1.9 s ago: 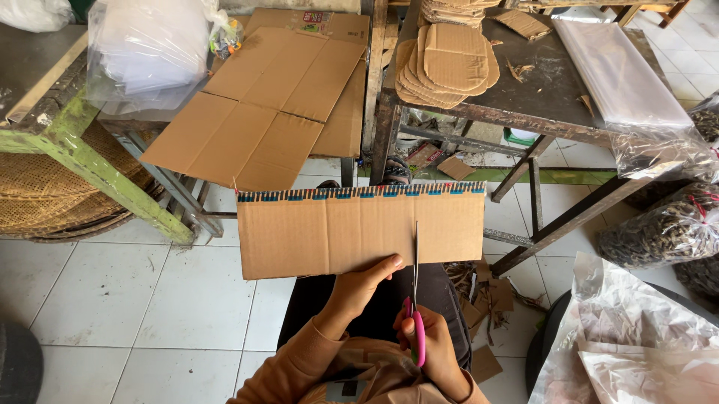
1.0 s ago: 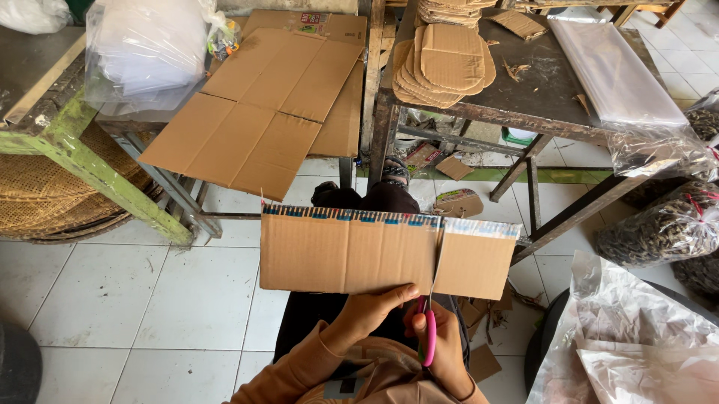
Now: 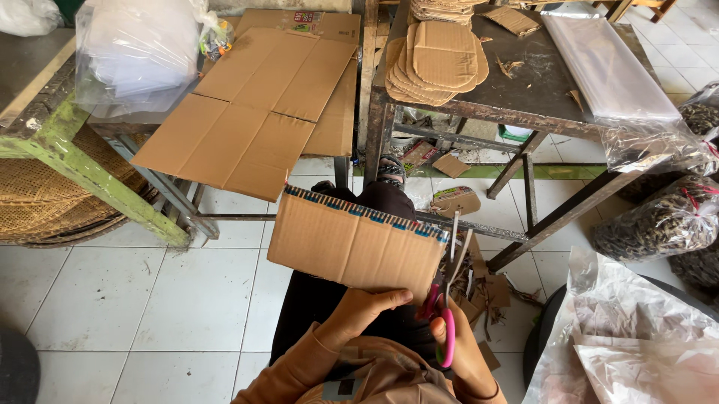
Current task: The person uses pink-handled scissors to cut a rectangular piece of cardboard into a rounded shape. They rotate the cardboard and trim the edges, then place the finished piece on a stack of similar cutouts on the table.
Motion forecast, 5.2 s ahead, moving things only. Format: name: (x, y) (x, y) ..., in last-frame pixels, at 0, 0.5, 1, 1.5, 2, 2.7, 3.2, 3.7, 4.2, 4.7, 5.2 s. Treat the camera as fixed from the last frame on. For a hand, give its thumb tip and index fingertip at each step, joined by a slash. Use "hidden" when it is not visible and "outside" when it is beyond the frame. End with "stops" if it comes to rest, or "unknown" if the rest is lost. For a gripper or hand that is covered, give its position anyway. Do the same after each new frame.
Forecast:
pink-handled scissors: (446, 291) (444, 294) (437, 301) (485, 272) (489, 285) (439, 286) (436, 290) (432, 288) (440, 292) (447, 285) (444, 291)
small corrugated cardboard piece: (356, 246) (353, 246) (354, 217) (354, 244) (379, 246) (356, 222) (350, 237) (345, 235) (360, 213) (379, 205) (402, 246)
left hand: (407, 296)/(408, 292) (404, 301)/(406, 290) (361, 294)/(379, 258) (410, 291)/(409, 268) (361, 252)/(408, 264) (371, 243)/(368, 226) (362, 262)/(363, 252) (360, 263)/(357, 248) (368, 245)/(370, 225) (382, 236)/(385, 210) (369, 247)/(362, 234)
right hand: (441, 325)/(421, 304) (432, 320)/(429, 324) (425, 322)/(428, 334) (430, 289)/(433, 278) (451, 280)/(461, 271) (440, 316)/(408, 301) (436, 323)/(415, 312) (421, 315)/(414, 318) (425, 319)/(417, 321) (434, 313)/(422, 316) (428, 310)/(422, 289)

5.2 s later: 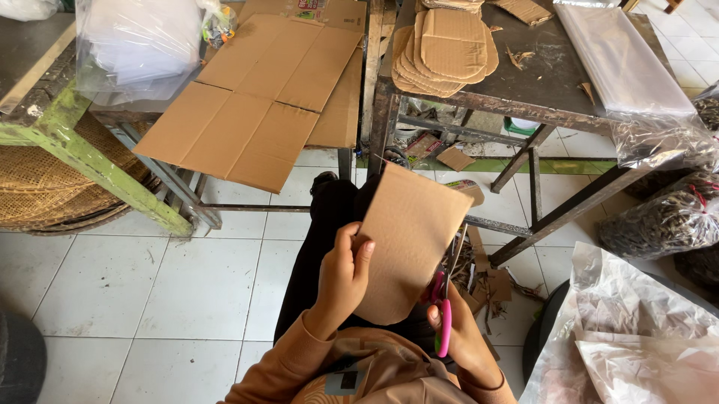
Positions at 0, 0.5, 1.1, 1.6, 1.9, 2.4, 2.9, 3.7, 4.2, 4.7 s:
pink-handled scissors: (446, 288) (448, 286) (448, 290) (440, 301) (435, 303) (445, 272) (434, 283) (427, 276) (432, 281) (434, 310)
small corrugated cardboard piece: (404, 242) (404, 252) (394, 253) (381, 255) (368, 260) (390, 215) (373, 237) (360, 241) (369, 235) (274, 209)
left hand: (371, 243)/(364, 229) (372, 249)/(367, 223) (368, 244)/(369, 213) (368, 239)/(382, 208) (367, 242)/(381, 216) (322, 250)/(263, 224) (397, 271)/(401, 270) (386, 273)/(391, 278) (376, 271)/(379, 277) (319, 234)/(326, 240)
right hand: (429, 308)/(424, 286) (433, 306)/(427, 309) (434, 313)/(423, 313) (428, 324)/(419, 324) (426, 332)/(410, 322) (435, 296)/(415, 294) (429, 310)/(406, 288) (415, 296)/(405, 296) (419, 300)/(424, 261) (440, 337)/(412, 321)

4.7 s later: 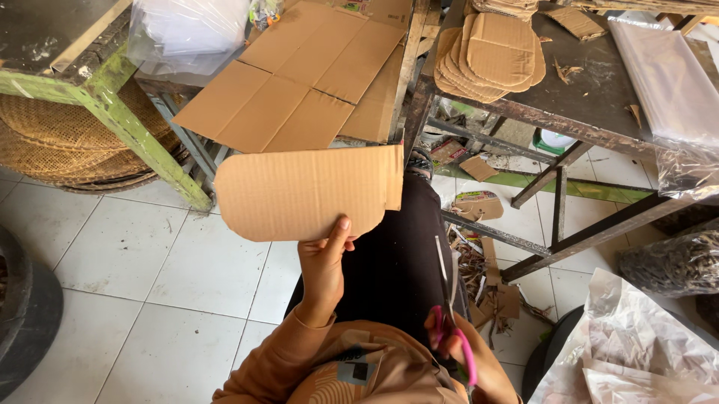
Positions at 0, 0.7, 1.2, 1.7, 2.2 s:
pink-handled scissors: (451, 314) (460, 282) (462, 281) (468, 277) (483, 281)
small corrugated cardboard piece: (306, 194) (385, 240) (381, 223) (407, 193) (423, 196)
left hand: (347, 223)/(353, 230) (409, 281)/(413, 281) (392, 272)/(391, 272) (400, 241)/(387, 198) (412, 239)/(407, 206)
right hand: (456, 341)/(426, 322) (459, 311)/(435, 297) (461, 320)/(439, 301) (455, 306)/(445, 295) (466, 297)/(461, 308)

